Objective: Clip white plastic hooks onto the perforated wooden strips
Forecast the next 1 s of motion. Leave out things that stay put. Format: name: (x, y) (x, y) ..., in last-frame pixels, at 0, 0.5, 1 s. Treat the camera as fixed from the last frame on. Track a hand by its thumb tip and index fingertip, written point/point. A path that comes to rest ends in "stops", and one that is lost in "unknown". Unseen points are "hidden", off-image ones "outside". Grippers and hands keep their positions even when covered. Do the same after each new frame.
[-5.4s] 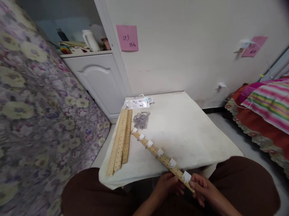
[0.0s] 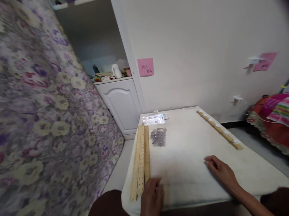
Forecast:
left hand: (161, 186)/(162, 181) (147, 186)/(147, 182) (145, 188)/(147, 184)
right hand: (207, 162)/(206, 161) (181, 165)/(181, 166) (161, 178)/(161, 178)

